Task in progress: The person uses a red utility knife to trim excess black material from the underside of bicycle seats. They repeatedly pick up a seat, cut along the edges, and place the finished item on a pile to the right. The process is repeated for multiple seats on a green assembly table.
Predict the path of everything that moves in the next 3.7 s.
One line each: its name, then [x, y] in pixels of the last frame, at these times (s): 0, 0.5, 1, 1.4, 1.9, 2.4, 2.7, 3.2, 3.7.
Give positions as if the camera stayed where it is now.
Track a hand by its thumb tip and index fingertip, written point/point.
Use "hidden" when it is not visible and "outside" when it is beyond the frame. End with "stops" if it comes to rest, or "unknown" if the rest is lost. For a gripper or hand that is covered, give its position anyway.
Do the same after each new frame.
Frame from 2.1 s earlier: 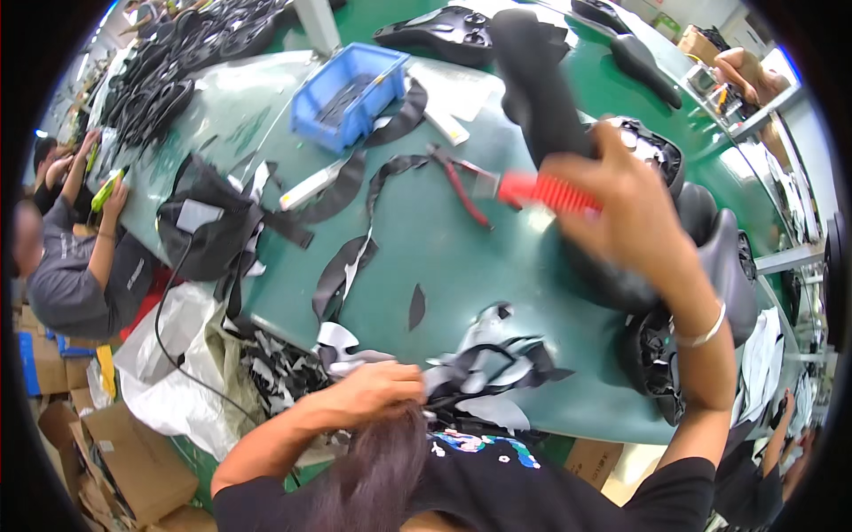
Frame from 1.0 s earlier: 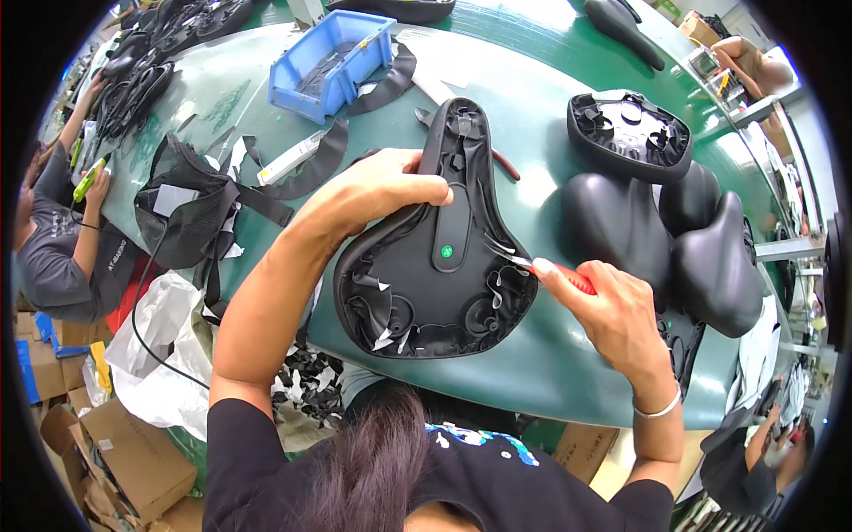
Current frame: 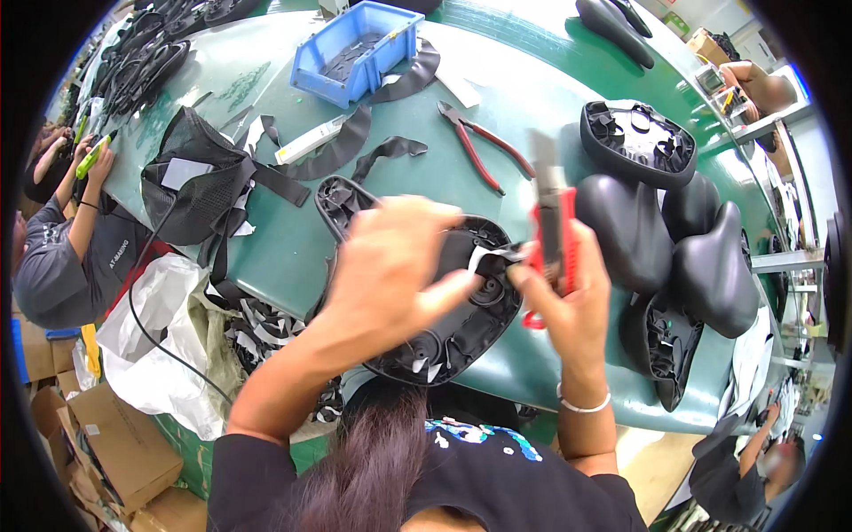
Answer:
red utility knife: [554, 233] [534, 307] [530, 293] [515, 310] [515, 317] [522, 257] [541, 251] [535, 323] [543, 369]
black bicycle seat with green sticker: [433, 295] [434, 297] [410, 300] [418, 299] [419, 284] [432, 282] [432, 267] [437, 327] [449, 317]
strip of black cover material: [495, 255] [454, 220] [482, 239] [478, 209] [438, 193] [471, 221] [442, 192] [402, 261] [387, 208]
left hand: [463, 278]/[449, 223] [467, 215]/[474, 223] [477, 249]/[464, 230] [495, 221]/[474, 230] [444, 147]/[424, 167] [467, 213]/[452, 211] [394, 156]/[408, 179] [350, 249]/[367, 242] [290, 128]/[312, 145]
right hand: [518, 272]/[540, 222] [544, 337]/[537, 293] [534, 315]/[538, 269] [531, 350]/[527, 310] [526, 362]/[529, 314] [536, 285]/[530, 241] [570, 273]/[546, 236] [559, 361]/[545, 317] [533, 393]/[552, 346]

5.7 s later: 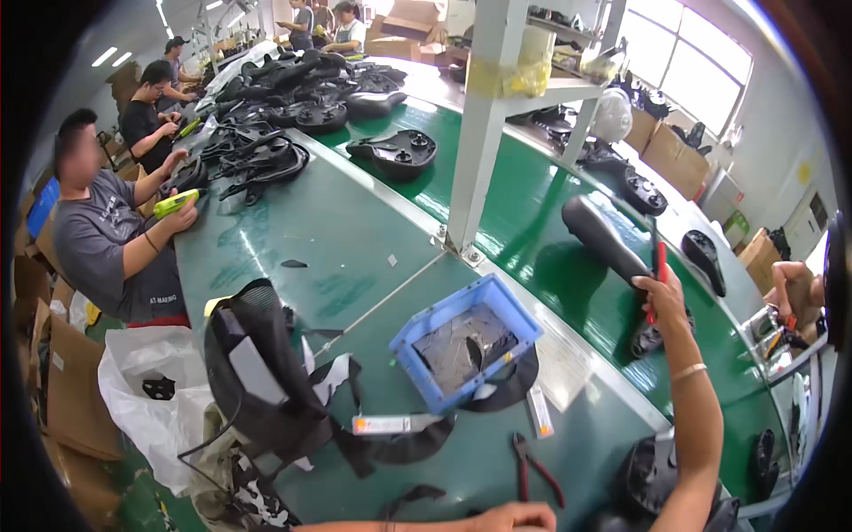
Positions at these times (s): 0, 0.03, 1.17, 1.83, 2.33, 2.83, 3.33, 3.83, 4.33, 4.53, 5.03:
red utility knife: [656, 273] [665, 269] outside outside outside outside outside outside outside outside outside
black bicycle seat: [602, 239] [597, 241] [451, 489] [422, 519] outside outside [459, 505] outside outside outside outside
strip of black cover material: hidden hidden hidden hidden outside outside [497, 517] [308, 494] outside outside [373, 496]
left hand: outside [544, 531]/[551, 524] [520, 527]/[514, 505] outside/[407, 513] outside outside [507, 494]/[514, 509] [231, 447]/[248, 504] outside [487, 492]/[474, 517] outside/[441, 515]
right hand: [636, 275]/[649, 272] [651, 284]/[663, 283] outside outside outside outside outside outside outside outside outside

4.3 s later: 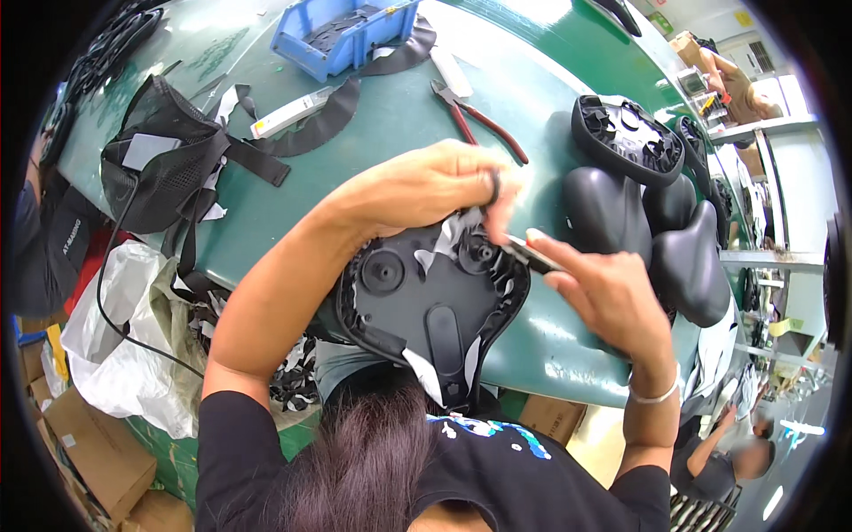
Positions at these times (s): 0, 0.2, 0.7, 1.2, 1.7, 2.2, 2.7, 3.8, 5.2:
red utility knife: [537, 259] [527, 309] [529, 312] [732, 139] [675, 120] [574, 230] [552, 277] [563, 265] [529, 322]
black bicycle seat: [434, 299] [426, 301] [405, 300] outside outside outside hidden hidden hidden
black bicycle seat with green sticker: hidden hidden [683, 127] [683, 127] [660, 95] [468, 225] [444, 245] [436, 272] [428, 300]
strip of black cover material: [479, 206] [426, 143] [283, 186] [459, 189] [462, 222] hidden hidden hidden hidden
strip of black cover material: hidden hidden hidden hidden hidden hidden hidden [474, 290] [521, 254]
left hand: [507, 175]/[488, 207] [387, 29]/[389, 70] [391, 198]/[375, 183] [493, 297]/[504, 282] [502, 199]/[492, 202] [460, 134]/[469, 147] [483, 172]/[463, 165] [473, 302]/[462, 292] [541, 173]/[528, 210]
right hand: [553, 285]/[539, 239] [538, 340]/[540, 290] [517, 340]/[535, 300] [723, 129]/[722, 133] [670, 103]/[672, 110] [565, 248]/[567, 214] [559, 306]/[546, 262] [553, 292]/[564, 236] [530, 355]/[544, 312]

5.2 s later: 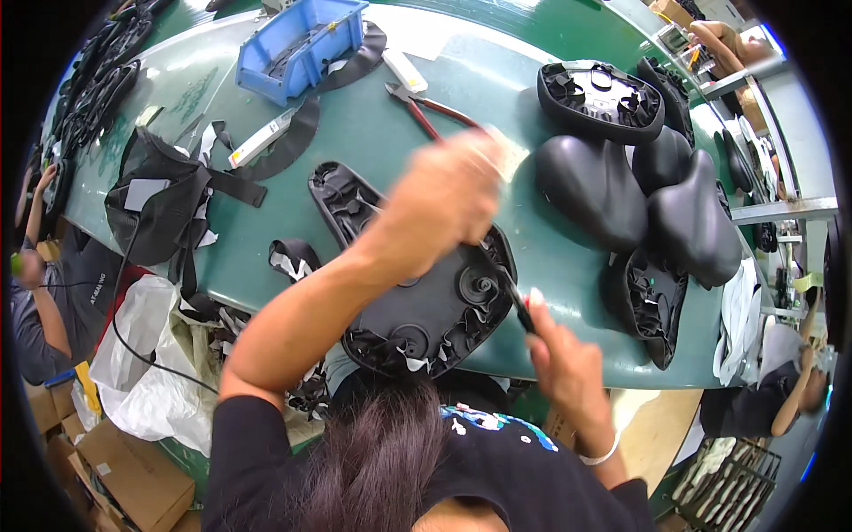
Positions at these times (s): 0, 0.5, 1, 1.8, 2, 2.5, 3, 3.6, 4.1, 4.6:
red utility knife: [520, 307] [505, 283] [512, 220] [561, 260] [561, 260] [560, 318] [658, 252] [581, 31] [602, 79] [561, 263]
black bicycle seat with green sticker: [423, 295] [409, 258] [467, 289] [456, 311] [454, 313] [445, 317] [431, 256] outside outside hidden
black bicycle seat: [668, 93] [668, 93] [668, 93] [668, 93] [668, 93] [668, 93] [668, 93] [598, 34] [501, 33] [454, 235]
strip of black cover material: [479, 233] [444, 149] [341, 285] [439, 248] [462, 220] [456, 82] [410, 172] [455, 274] stops
left hand: [481, 145]/[479, 186] [444, 129]/[431, 134] [308, 273]/[335, 324] [458, 238]/[453, 202] [464, 215]/[452, 213] outside [420, 172]/[418, 183] [513, 190]/[494, 194] [422, 82]/[471, 109] [483, 151]/[465, 143]
right hand: [527, 342]/[533, 294] [509, 311]/[517, 259] [546, 231]/[514, 204] [572, 281]/[557, 236] [573, 283]/[556, 239] [565, 357]/[576, 307] [633, 249]/[650, 228] [565, 19]/[576, 25] [577, 75]/[580, 72] [573, 285]/[570, 239]

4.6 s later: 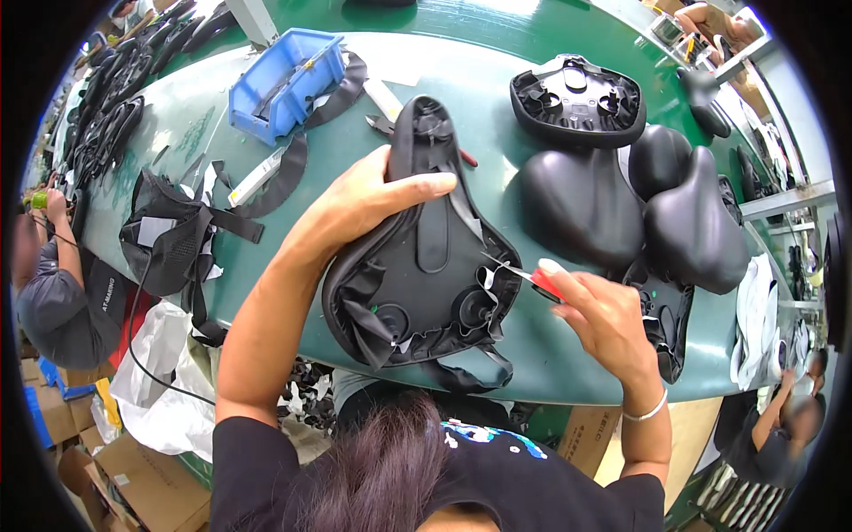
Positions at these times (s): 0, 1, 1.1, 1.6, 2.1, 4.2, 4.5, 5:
red utility knife: [543, 283] [580, 220] [503, 261] [511, 343] [524, 289] [486, 409] [596, 309] [696, 64]
black bicycle seat: [423, 266] [419, 303] [396, 323] [403, 315] [401, 317] [409, 335] [384, 305] outside
strip of black cover material: hidden [512, 238] [473, 279] [388, 234] [446, 243] [56, 310] hidden hidden
left hand: [446, 179]/[437, 171] [390, 275]/[360, 229] [472, 290]/[461, 248] [392, 187]/[416, 217] [437, 233]/[425, 222] unknown
right hand: [560, 304]/[548, 258] [542, 250]/[561, 206] [496, 292]/[521, 228] [518, 365]/[522, 321] [520, 308]/[519, 262] [494, 430]/[496, 389] [583, 319]/[604, 288] [679, 51]/[682, 56]

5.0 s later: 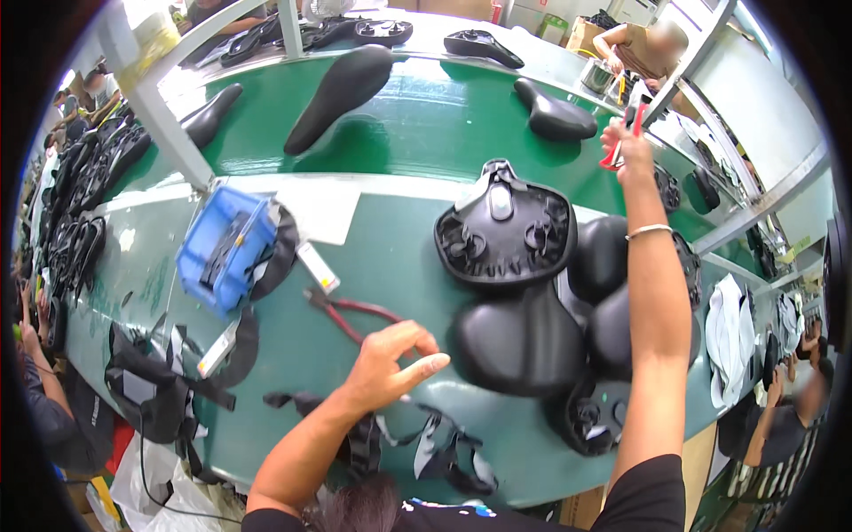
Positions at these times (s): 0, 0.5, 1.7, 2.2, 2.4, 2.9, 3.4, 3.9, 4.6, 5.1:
red utility knife: [631, 128] [556, 104] [454, 448] [472, 380] [441, 412] [449, 451] [447, 451] [481, 440] [473, 482] [465, 445]
black bicycle seat: [556, 114] [520, 100] [350, 432] [352, 454] [359, 459] [363, 467] [345, 473] [378, 463] [379, 477] [386, 450]
strip of black cover material: hidden hidden [422, 428] [438, 416] [412, 426] [350, 400] [316, 386] [391, 414] [316, 360] [412, 433]
left hand: [442, 365]/[432, 359] [432, 359]/[422, 362] [313, 376]/[323, 366] [281, 442]/[255, 416] [374, 434]/[353, 405] [370, 411]/[369, 418] [311, 405]/[317, 403] [402, 400]/[368, 408] [313, 338]/[322, 384] [390, 433]/[383, 425]
right hand: [612, 119]/[615, 122] [548, 86]/[549, 85] [470, 465]/[448, 438] [445, 402]/[459, 361] [423, 437]/[440, 385] [461, 472]/[448, 446] [463, 469]/[454, 439] [485, 455]/[474, 425] [484, 501]/[479, 474] [485, 464]/[474, 432]

